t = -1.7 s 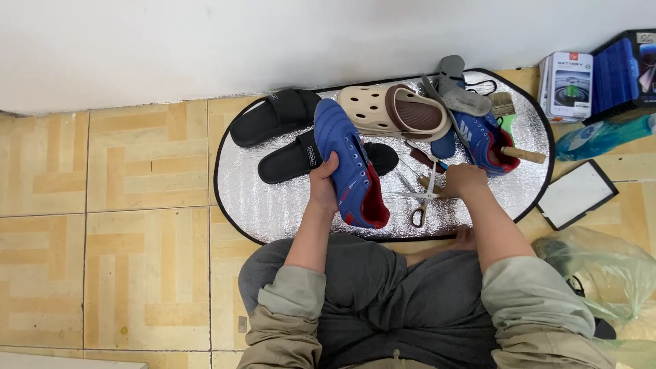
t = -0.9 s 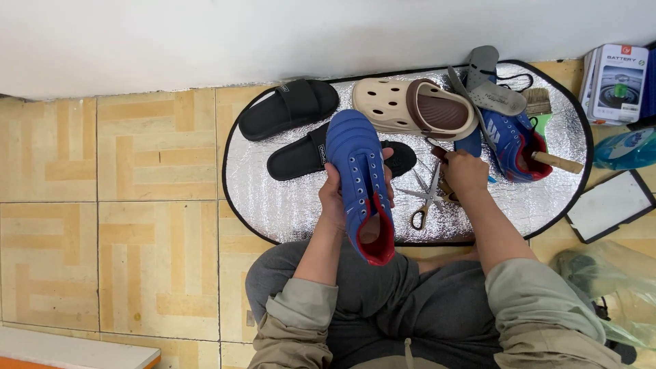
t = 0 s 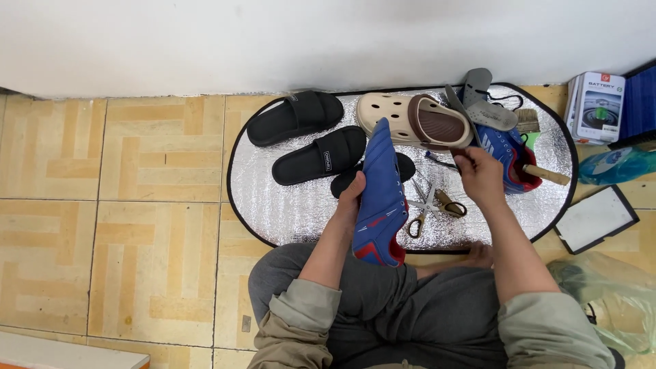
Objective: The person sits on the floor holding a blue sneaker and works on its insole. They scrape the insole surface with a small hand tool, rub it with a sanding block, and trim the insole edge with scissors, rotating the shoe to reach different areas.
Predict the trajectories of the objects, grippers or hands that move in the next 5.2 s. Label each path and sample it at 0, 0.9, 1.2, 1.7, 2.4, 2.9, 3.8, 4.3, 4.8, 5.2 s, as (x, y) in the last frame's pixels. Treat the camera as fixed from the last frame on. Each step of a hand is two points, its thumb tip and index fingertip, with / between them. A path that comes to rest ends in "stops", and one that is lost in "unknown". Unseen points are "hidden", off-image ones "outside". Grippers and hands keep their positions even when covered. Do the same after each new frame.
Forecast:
blue sneaker with red lining: (380, 197) (390, 219) (392, 219) (391, 223) (414, 217) (409, 218) (408, 218) (406, 219) (410, 221) (410, 225)
brown sanding strip: (460, 154) (470, 160) (470, 160) (481, 159) (446, 195) (478, 165) (470, 168) (482, 165) (472, 181) (470, 180)
left hand: (357, 174)/(381, 172) (389, 186)/(399, 180) (390, 188)/(399, 181) (386, 189)/(398, 181) (429, 230)/(415, 173) (420, 229)/(420, 190) (411, 236)/(419, 203) (405, 238)/(417, 208) (411, 227)/(422, 206) (412, 232)/(423, 210)
right hand: (455, 158)/(459, 154) (479, 163)/(457, 164) (476, 163)/(450, 164) (472, 154)/(470, 158) (446, 192)/(445, 189) (477, 155)/(469, 171) (468, 167)/(449, 175) (479, 157)/(472, 166) (468, 183)/(456, 192) (465, 181)/(452, 190)

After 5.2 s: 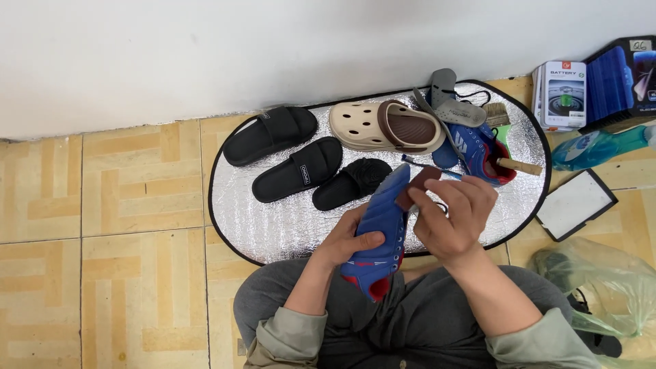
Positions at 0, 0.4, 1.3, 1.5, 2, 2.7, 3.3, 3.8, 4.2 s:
blue sneaker with red lining: (379, 232) (382, 235) (389, 244) (387, 235) (389, 243) (384, 239) (374, 226) (372, 233) (370, 228)
brown sanding strip: (418, 188) (431, 167) (438, 161) (428, 185) (442, 159) (445, 160) (416, 210) (420, 191) (442, 180)
left hand: (381, 239)/(392, 214) (382, 243)/(391, 213) (393, 254)/(403, 218) (391, 240)/(400, 212) (392, 248)/(401, 211) (379, 244)/(391, 215) (352, 193)/(399, 223) (354, 192)/(397, 231) (353, 197)/(396, 209)
right hand: (418, 187)/(409, 196) (429, 161)/(427, 169) (440, 152)/(435, 164) (427, 184)/(420, 193) (447, 148)/(441, 157) (445, 152)/(440, 158) (417, 217)/(403, 225) (413, 201)/(406, 206) (446, 180)/(437, 179)

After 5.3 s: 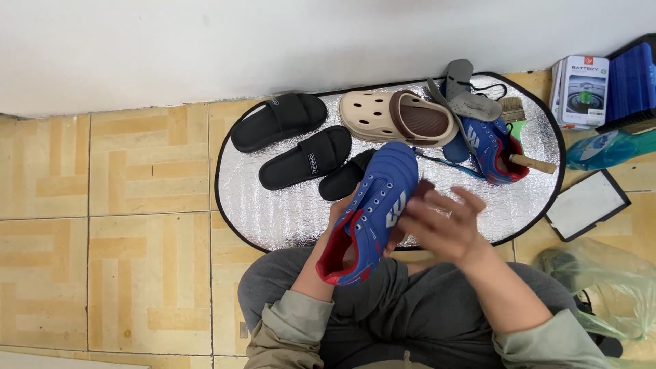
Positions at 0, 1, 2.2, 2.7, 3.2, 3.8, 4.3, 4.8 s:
blue sneaker with red lining: (371, 213) (375, 215) (387, 218) (387, 224) (387, 223) (389, 213) (385, 212) (391, 212)
brown sanding strip: (412, 208) (426, 177) (406, 207) (429, 170) (415, 198) (414, 189) (434, 160) (429, 156)
left hand: (353, 174)/(396, 216) (357, 176)/(395, 220) (379, 190)/(390, 189) (381, 194)/(392, 186) (383, 195)/(393, 177) (369, 198)/(387, 181) (365, 200)/(386, 178) (373, 200)/(387, 168)
right hand: (408, 217)/(397, 228) (415, 189)/(414, 189) (409, 216)/(393, 225) (433, 168)/(422, 178) (412, 204)/(402, 213) (417, 187)/(406, 193) (446, 153)/(433, 158) (433, 146)/(427, 155)

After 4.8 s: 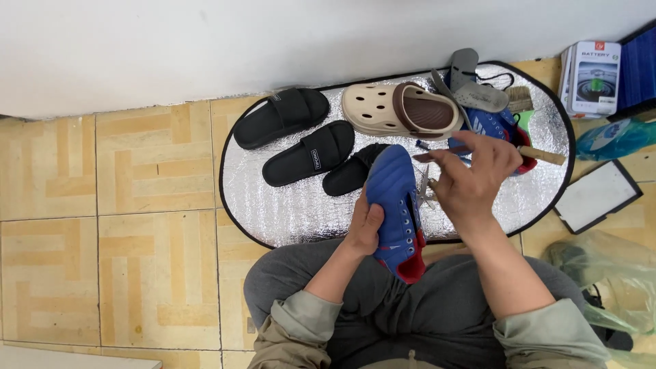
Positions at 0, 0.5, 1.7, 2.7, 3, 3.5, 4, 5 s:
blue sneaker with red lining: (395, 212) (394, 211) (395, 218) (395, 218) (396, 214) (404, 205) (393, 201) (389, 198)
brown sanding strip: (434, 156) (426, 160) (446, 144) (437, 168) (435, 161) (447, 161) (434, 191) (415, 210)
left hand: (376, 200)/(390, 167) (377, 202)/(389, 175) (376, 206)/(391, 179) (375, 180)/(400, 182) (380, 179)/(392, 173) (402, 210)/(391, 173) (382, 197)/(390, 167) (367, 184)/(383, 186)
right hand: (439, 145)/(432, 155) (424, 157)/(417, 161) (443, 142)/(436, 145) (434, 164)/(426, 163) (433, 163)/(426, 159) (447, 155)/(443, 153) (436, 182)/(423, 195) (413, 220)/(399, 226)

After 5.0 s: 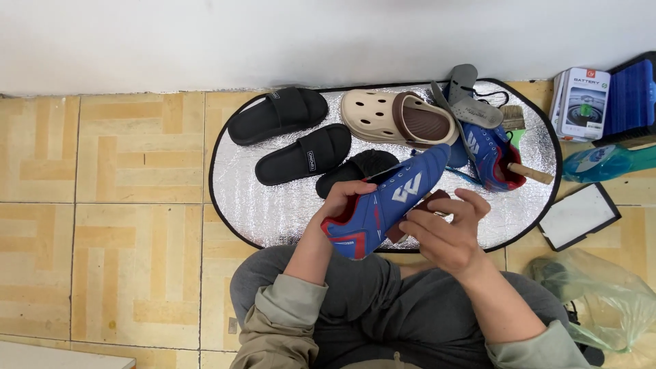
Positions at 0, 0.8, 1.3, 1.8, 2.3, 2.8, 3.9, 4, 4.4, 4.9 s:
blue sneaker with red lining: (387, 203) (382, 217) (380, 213) (381, 214) (383, 209) (388, 216) (393, 201) (394, 202) (398, 203) (396, 198)
brown sanding strip: (417, 215) (438, 185) (456, 180) (438, 184) (453, 180) (448, 182) (434, 194) (425, 197) (456, 167) (423, 212)
left hand: (367, 188)/(382, 190) (373, 193)/(395, 229) (370, 189)/(390, 224) (370, 192)/(390, 223) (374, 193)/(389, 216) (374, 211)/(396, 177) (382, 211)/(389, 167) (384, 213)/(393, 168) (379, 216)/(393, 170) (381, 205)/(385, 164)
right hand: (415, 225)/(400, 230) (439, 190)/(421, 195) (461, 186)/(439, 190) (442, 190)/(420, 194) (457, 196)/(438, 185) (451, 194)/(439, 189) (439, 216)/(417, 211) (429, 217)/(409, 212) (462, 165)/(450, 165) (426, 210)/(405, 225)

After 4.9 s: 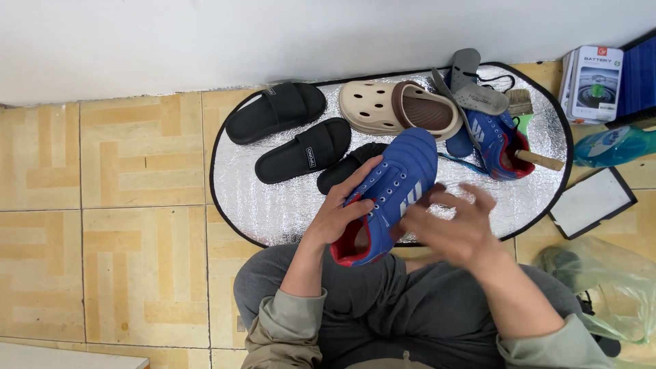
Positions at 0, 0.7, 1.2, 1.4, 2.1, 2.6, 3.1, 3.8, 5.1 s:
blue sneaker with red lining: (390, 197) (385, 208) (380, 208) (377, 206) (387, 221) (396, 218) (398, 233) (389, 240) (386, 228)
brown sanding strip: (417, 212) (449, 166) (411, 215) (448, 179) (478, 153) (437, 196) (425, 194) (421, 219) (435, 221)
left hand: (374, 205)/(378, 161) (366, 200)/(395, 168) (370, 190)/(394, 178) (383, 191)/(404, 188) (366, 216)/(397, 175) (402, 231)/(399, 189) (414, 261)/(418, 202) (400, 265)/(410, 197) (404, 255)/(405, 194)
right hand: (421, 210)/(399, 226) (449, 163)/(437, 166) (399, 238)/(389, 233) (448, 179)/(435, 180) (477, 150)/(481, 157) (432, 200)/(429, 198) (430, 186)/(424, 187) (413, 216)/(409, 228) (432, 234)/(410, 236)

